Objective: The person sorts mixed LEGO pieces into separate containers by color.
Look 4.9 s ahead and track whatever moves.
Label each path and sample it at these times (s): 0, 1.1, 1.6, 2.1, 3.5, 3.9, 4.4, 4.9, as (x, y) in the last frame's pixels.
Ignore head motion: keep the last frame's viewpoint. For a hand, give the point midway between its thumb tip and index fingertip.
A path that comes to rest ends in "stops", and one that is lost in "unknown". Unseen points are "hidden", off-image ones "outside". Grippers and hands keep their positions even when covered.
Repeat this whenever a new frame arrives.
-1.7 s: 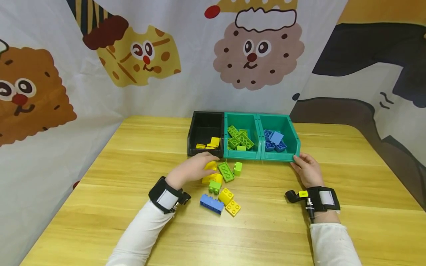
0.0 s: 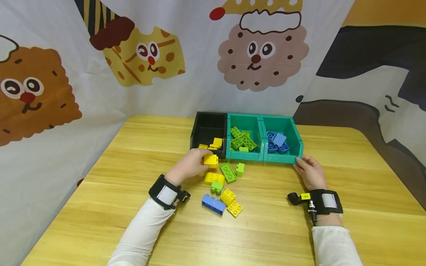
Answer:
yellow square brick: (211, 160) (210, 137) (211, 137) (213, 139) (208, 138) stops
left hand: (213, 160) (209, 137) (210, 136) (211, 138) (228, 175) (224, 195) (223, 191) (220, 192)

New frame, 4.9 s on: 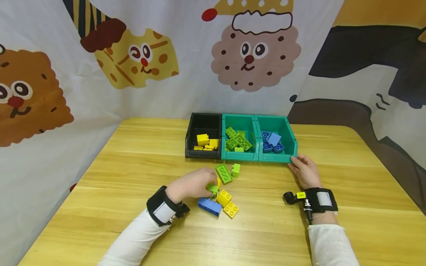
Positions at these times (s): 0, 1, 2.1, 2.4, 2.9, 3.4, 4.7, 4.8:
small lime green brick: (212, 190) (216, 171) (233, 146) (237, 145) hidden hidden (233, 142) (233, 142)
left hand: (215, 194) (221, 173) (238, 150) (241, 150) (241, 144) (240, 148) (228, 154) (227, 158)

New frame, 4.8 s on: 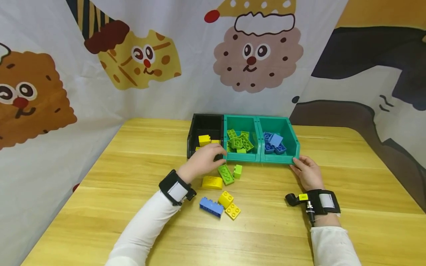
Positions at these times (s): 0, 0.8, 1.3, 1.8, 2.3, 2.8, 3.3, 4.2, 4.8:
long yellow curved brick: (212, 183) (215, 182) (214, 181) (214, 181) (212, 171) (211, 148) (211, 132) stops
left hand: (229, 159) (220, 183) (217, 185) (217, 183) (215, 172) (212, 150) (214, 133) (217, 137) (219, 140)

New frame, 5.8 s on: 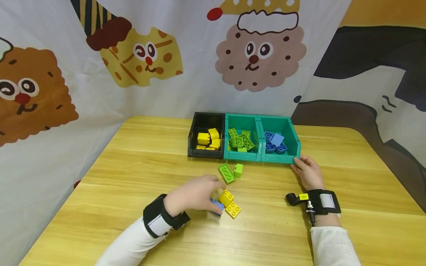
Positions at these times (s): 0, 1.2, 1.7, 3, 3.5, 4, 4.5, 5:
long blue brick: (216, 206) (216, 209) (218, 208) (264, 140) (272, 137) (269, 135) stops
left hand: (226, 202) (219, 210) (219, 211) (265, 139) (271, 136) (284, 149) (278, 158) (283, 161)

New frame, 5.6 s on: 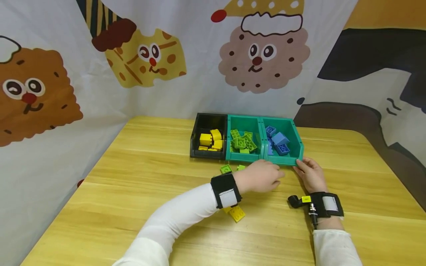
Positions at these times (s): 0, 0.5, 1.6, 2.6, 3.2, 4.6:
short yellow rounded brick: (228, 209) (228, 209) (228, 209) (229, 204) (229, 198) (215, 146)
left hand: (284, 181) (265, 169) (234, 197) (232, 208) (233, 199) (220, 147)

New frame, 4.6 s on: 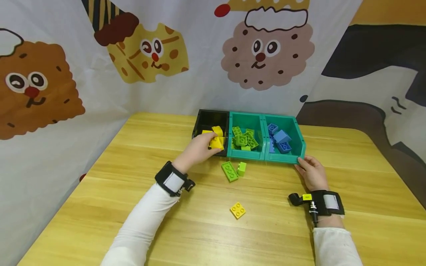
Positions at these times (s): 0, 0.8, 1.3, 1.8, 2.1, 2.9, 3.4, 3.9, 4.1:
short yellow rounded brick: (216, 143) (220, 136) (221, 135) hidden hidden (218, 137) stops
left hand: (222, 144) (221, 138) (222, 136) (223, 131) (231, 135) (249, 198) (246, 229) (245, 220) (246, 220)

